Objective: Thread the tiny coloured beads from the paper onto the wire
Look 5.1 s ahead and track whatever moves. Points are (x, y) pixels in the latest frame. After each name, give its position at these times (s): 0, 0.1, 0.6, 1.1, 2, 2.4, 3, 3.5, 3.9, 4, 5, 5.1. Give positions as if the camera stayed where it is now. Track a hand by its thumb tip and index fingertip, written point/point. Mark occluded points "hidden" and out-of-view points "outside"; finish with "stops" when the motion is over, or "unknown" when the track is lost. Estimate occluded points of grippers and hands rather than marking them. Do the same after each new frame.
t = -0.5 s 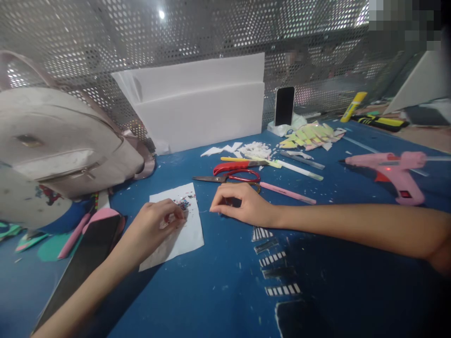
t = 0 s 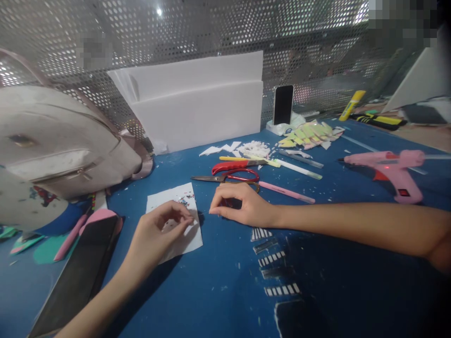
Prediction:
thin beading wire: (207, 213) (208, 216) (209, 221) (209, 222) (208, 223) (209, 230) (211, 225) (205, 223) (205, 219) (206, 216) (215, 207) (216, 206)
left hand: (189, 219)/(188, 219) (194, 222)/(194, 220) (196, 222)/(194, 216) (199, 223)/(192, 217) (197, 224)/(195, 220) (204, 228)/(193, 223) (201, 230)/(196, 227) (195, 224)/(191, 222) (184, 215)/(182, 211) (180, 212)/(178, 210) (181, 213)/(180, 217) (181, 213)/(179, 215)
right hand: (213, 213)/(215, 216) (213, 215)/(216, 217) (216, 219)/(220, 224) (215, 220)/(220, 223) (214, 222)/(218, 227) (212, 230)/(210, 230) (227, 188)/(218, 190) (212, 224)/(210, 225) (212, 222)/(215, 226) (213, 219)/(215, 223) (214, 203)/(215, 208) (214, 202)/(216, 207)

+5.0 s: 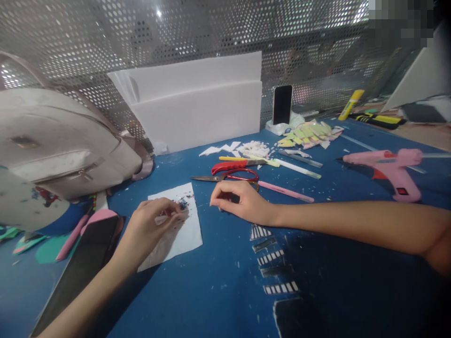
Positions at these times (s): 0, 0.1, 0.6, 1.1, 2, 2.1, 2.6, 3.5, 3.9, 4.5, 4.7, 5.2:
thin beading wire: (214, 207) (215, 206) (218, 213) (220, 216) (229, 207) (228, 207) (224, 208) stops
left hand: (181, 213)/(180, 216) (180, 213)/(179, 214) (195, 224)/(195, 221) (194, 225)/(196, 212) (191, 221)/(184, 197) (191, 221)/(183, 199) (193, 225)/(186, 205) (193, 225)/(184, 206) (192, 225)/(185, 207) stops
right hand: (213, 202)/(214, 207) (214, 201)/(215, 207) (215, 210)/(219, 213) (218, 211)/(220, 216) (221, 183)/(225, 193) (221, 183)/(225, 193) (217, 192)/(221, 199) stops

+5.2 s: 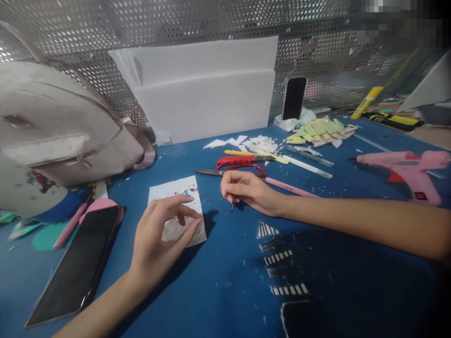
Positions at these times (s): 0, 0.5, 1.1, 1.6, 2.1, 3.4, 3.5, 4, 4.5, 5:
left hand: (194, 220)/(193, 202) (191, 216)/(196, 200) (195, 217)/(198, 203) (199, 220)/(202, 203) (193, 217)/(201, 200) (195, 218)/(200, 217) (194, 217)/(201, 218) (194, 216)/(196, 202) (194, 217)/(200, 216) (194, 219)/(202, 218)
right hand: (224, 188)/(229, 196) (224, 188)/(229, 194) (223, 189)/(227, 198) (221, 198)/(232, 205) (224, 200)/(239, 207) (223, 202)/(238, 207) (222, 202)/(239, 207) (223, 201)/(238, 207) (223, 203)/(239, 208) (224, 205)/(240, 210)

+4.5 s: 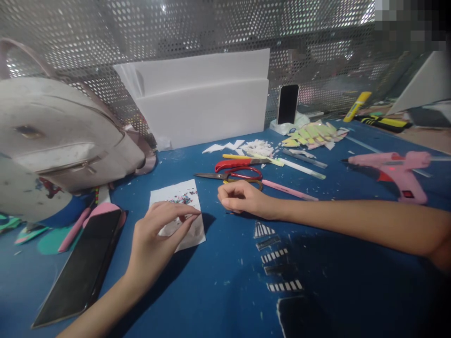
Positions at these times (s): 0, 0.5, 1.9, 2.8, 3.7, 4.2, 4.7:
thin beading wire: (230, 212) (230, 213) (213, 220) (230, 217) (216, 221) (224, 222) (224, 222)
left hand: (194, 218)/(199, 217) (194, 220)/(200, 219) (203, 221)/(205, 221) (180, 206)/(185, 206) (204, 220)/(212, 218) (184, 215)/(182, 219) (186, 214)/(184, 218)
right hand: (220, 204)/(236, 209) (221, 206)/(236, 211) (215, 232)/(215, 228) (217, 199)/(211, 202) (216, 221)/(211, 220) stops

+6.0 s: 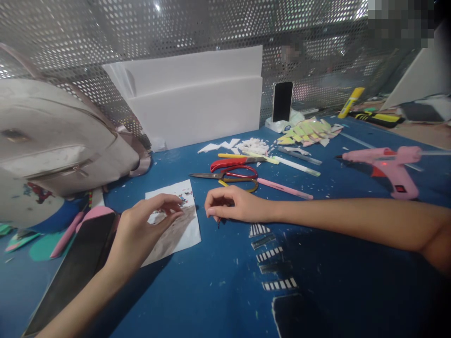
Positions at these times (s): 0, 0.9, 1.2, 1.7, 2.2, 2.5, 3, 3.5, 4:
thin beading wire: (218, 223) (210, 228) (210, 226) (210, 228) (211, 230) (209, 230) (207, 225) (211, 228) hidden
left hand: (180, 212)/(180, 206) (201, 227)/(197, 213) (201, 226)/(197, 212) (203, 227)/(197, 212) (204, 229)/(199, 215) (202, 229)/(201, 226) (202, 226)/(201, 220) (196, 254)/(212, 251) (217, 282)/(245, 288)
right hand: (209, 215)/(210, 217) (219, 228)/(223, 229) (220, 226)/(225, 227) (222, 229)/(225, 230) (220, 230)/(222, 232) (215, 233)/(217, 233) (211, 229)/(211, 225) (209, 211)/(209, 209) (212, 206)/(208, 211)

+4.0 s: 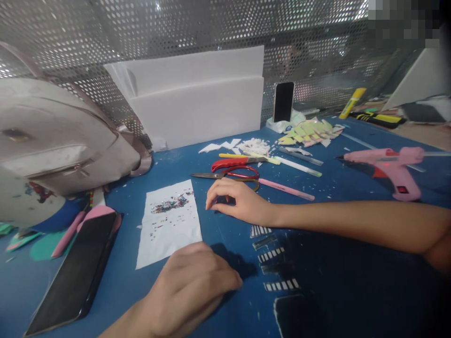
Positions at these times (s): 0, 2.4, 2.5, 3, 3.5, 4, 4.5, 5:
left hand: (220, 282)/(248, 289) (155, 209)/(151, 207) (164, 210)/(163, 212) (200, 229)/(198, 225) stops
right hand: (214, 206)/(209, 211) (210, 222)/(204, 221) (211, 222)/(202, 220) (211, 221)/(215, 222) (216, 226)/(221, 227) stops

